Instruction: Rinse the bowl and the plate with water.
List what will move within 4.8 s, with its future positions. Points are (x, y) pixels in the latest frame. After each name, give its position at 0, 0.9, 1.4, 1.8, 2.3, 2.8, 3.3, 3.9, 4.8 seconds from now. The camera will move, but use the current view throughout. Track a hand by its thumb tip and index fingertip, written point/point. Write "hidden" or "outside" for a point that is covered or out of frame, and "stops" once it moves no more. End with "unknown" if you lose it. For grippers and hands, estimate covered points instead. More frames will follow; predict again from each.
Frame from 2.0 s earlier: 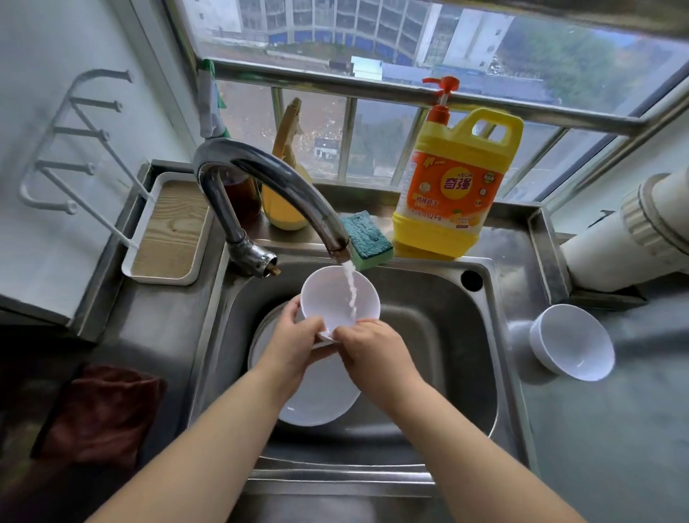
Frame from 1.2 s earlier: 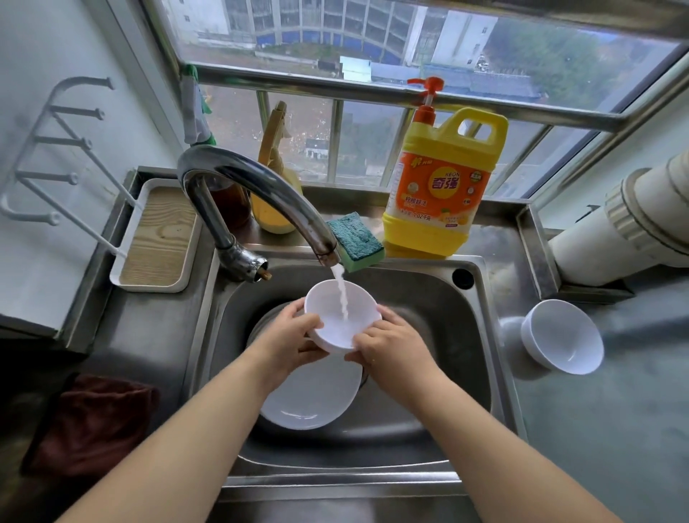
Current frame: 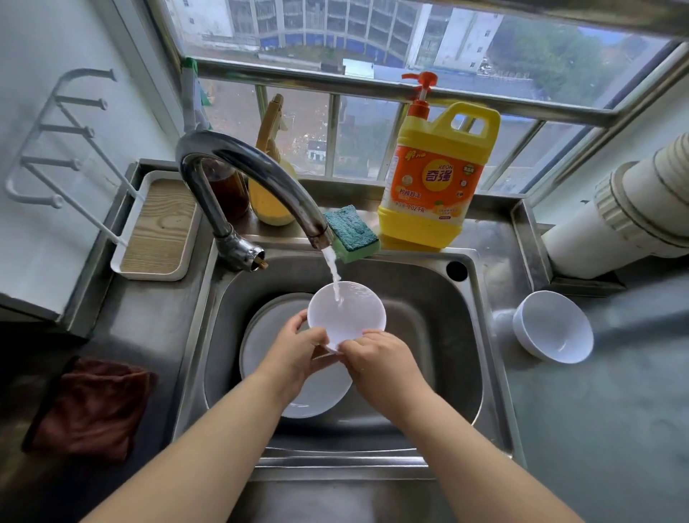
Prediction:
small white bowl: (347, 314) (339, 313) (329, 297) (335, 305) (380, 327) (418, 363) (551, 321) (557, 325) (557, 325)
left hand: (325, 343)/(326, 315) (303, 288)/(324, 299) (295, 297)/(299, 275) (309, 285)/(320, 280) (349, 329)/(355, 324) (354, 351)/(363, 350) (410, 358)/(419, 361) (336, 356)/(343, 356) (259, 368)/(266, 363)
right hand: (352, 378)/(352, 372) (348, 320)/(359, 325) (360, 291)/(346, 284) (352, 296)/(336, 311) (406, 316)/(397, 316) (441, 364)/(435, 358) (554, 352)/(548, 350) (436, 346)/(432, 332) (355, 367)/(351, 364)

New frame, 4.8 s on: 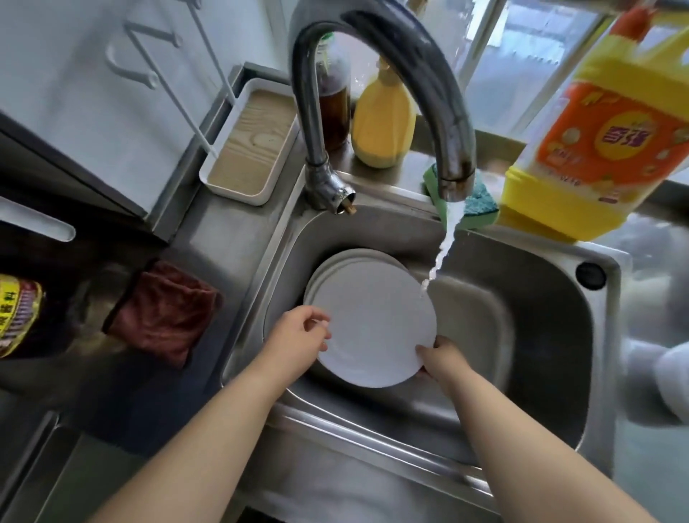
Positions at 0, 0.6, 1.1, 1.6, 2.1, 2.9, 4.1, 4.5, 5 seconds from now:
white plate: (372, 322) (419, 351) (452, 327) (404, 304) (421, 346) (465, 295) (472, 348) (427, 352) (414, 322)
left hand: (321, 321)/(329, 317) (335, 339)/(341, 332) (367, 337)/(379, 324) (339, 316)/(354, 305) (345, 342)/(361, 337) (383, 301)/(385, 278) (369, 339)/(380, 333) (375, 285)/(387, 310) (366, 311)/(373, 297)
right hand: (419, 348)/(415, 343) (470, 380)/(460, 382) (485, 386)/(478, 371) (430, 350)/(421, 347) (477, 374)/(474, 365) (466, 363)/(475, 350) (544, 366)/(540, 356) (478, 371)/(462, 344) (482, 406)/(477, 352)

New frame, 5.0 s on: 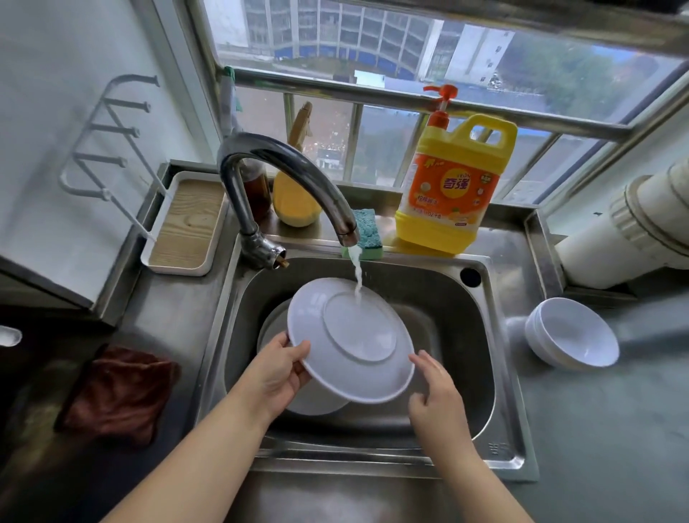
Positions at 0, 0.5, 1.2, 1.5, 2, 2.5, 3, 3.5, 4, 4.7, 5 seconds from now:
white plate: (351, 340) (367, 342) (361, 329) (357, 330) (359, 335) (349, 342) (344, 305) (376, 313) (396, 335) (366, 328) (340, 328)
left hand: (313, 343)/(317, 330) (335, 345)/(338, 331) (315, 355)/(322, 340) (308, 363)/(303, 348) (311, 362)/(302, 350) (308, 374)/(307, 366) (292, 344)/(304, 342) (305, 321)/(321, 321) (328, 332)/(341, 327) (307, 344)/(313, 329) (298, 334)/(311, 327)
right hand: (419, 395)/(406, 353) (419, 384)/(413, 382) (413, 340)/(398, 338) (419, 327)/(403, 321) (405, 315)/(395, 329) (376, 311)/(372, 319) (375, 297)/(377, 296) (401, 330)/(394, 322) (436, 376)/(430, 355) (429, 353)/(413, 344) (409, 341)/(399, 342)

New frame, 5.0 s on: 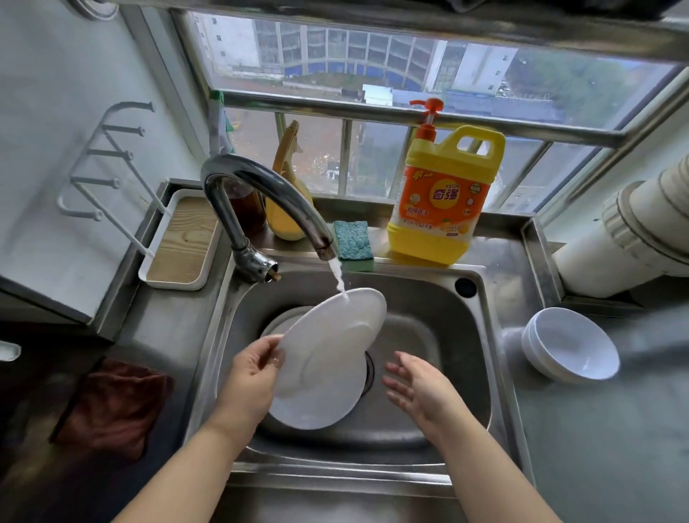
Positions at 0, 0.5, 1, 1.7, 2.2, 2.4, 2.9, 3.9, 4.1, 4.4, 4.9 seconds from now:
white plate: (327, 341) (366, 364) (414, 377) (457, 367) (593, 351) (590, 349) (594, 351) (601, 354) stops
white plate: (314, 371) (314, 371) (314, 371) (314, 371) (314, 371) (314, 371) (314, 371) (315, 369) (319, 367) (339, 376) (397, 361)
left hand: (286, 347)/(298, 339) (342, 393)/(347, 394) (336, 366)/(332, 352) (367, 380)/(372, 375) (373, 381)/(379, 375) (365, 380)/(371, 375) (352, 382)/(357, 379) (272, 380)/(276, 373) (266, 379)/(273, 372) (269, 386)/(273, 380) (336, 382)/(343, 384)
right hand: (400, 353)/(392, 354) (412, 397)/(405, 392) (457, 424)/(460, 404) (514, 424)/(516, 398) (623, 412)/(637, 408) (616, 411)/(622, 400) (640, 411)/(619, 424) (352, 384)/(357, 388) (361, 376)/(360, 375) (388, 390)/(382, 390) (435, 384)/(434, 382)

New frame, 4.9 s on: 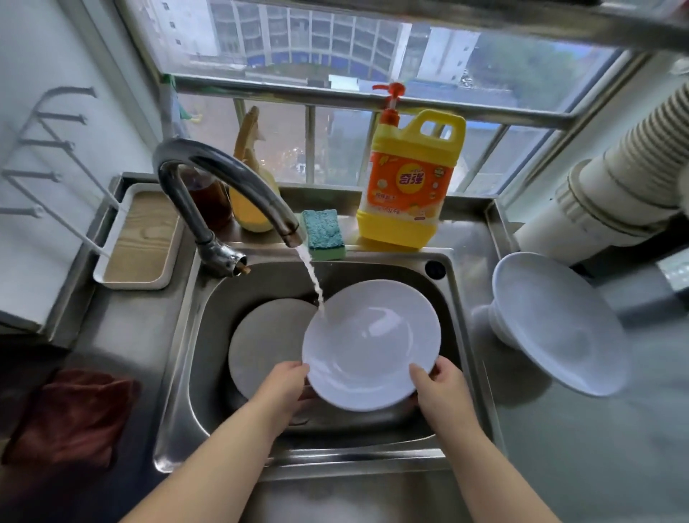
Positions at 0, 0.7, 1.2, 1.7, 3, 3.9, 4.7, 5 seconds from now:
white plate: (371, 344) (316, 341) (299, 339) (311, 331) (300, 335) (299, 338) (341, 333) (323, 343)
left hand: (313, 370)/(321, 372) (268, 366)/(258, 343) (284, 379)/(271, 350) (274, 363)/(262, 339) (279, 366)/(271, 340) (264, 354)/(259, 342) (281, 351)/(282, 346) (272, 319)/(292, 333)
right hand: (409, 363)/(408, 362) (369, 366)/(360, 366) (348, 371)/(340, 351) (374, 335)/(384, 334) (352, 364)/(343, 350) (352, 358)/(347, 341) (387, 333)/(382, 304) (379, 356)/(356, 328)

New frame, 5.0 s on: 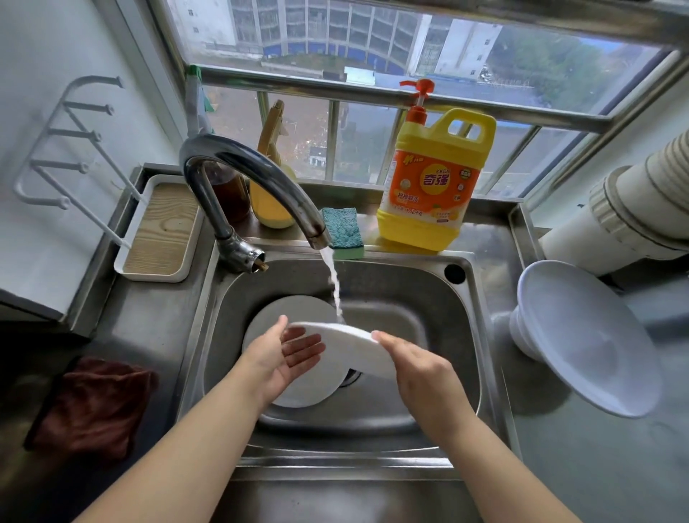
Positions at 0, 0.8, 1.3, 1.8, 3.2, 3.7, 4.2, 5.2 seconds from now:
white plate: (343, 347) (343, 334) (382, 335) (348, 334) (379, 332) (352, 347) (343, 341) (345, 348)
left hand: (289, 318)/(308, 333) (288, 349)/(291, 332) (320, 352)/(329, 333) (295, 361)/(300, 350) (287, 325)/(305, 321) (294, 335)/(305, 334) (290, 376)/(293, 367) (279, 361)/(283, 359)
right hand: (397, 362)/(375, 332) (409, 345)/(397, 343) (439, 352)/(430, 341) (409, 330)/(395, 333) (396, 342)/(396, 333) (378, 368)/(373, 368) (380, 408)/(365, 393) (394, 363)/(388, 358)

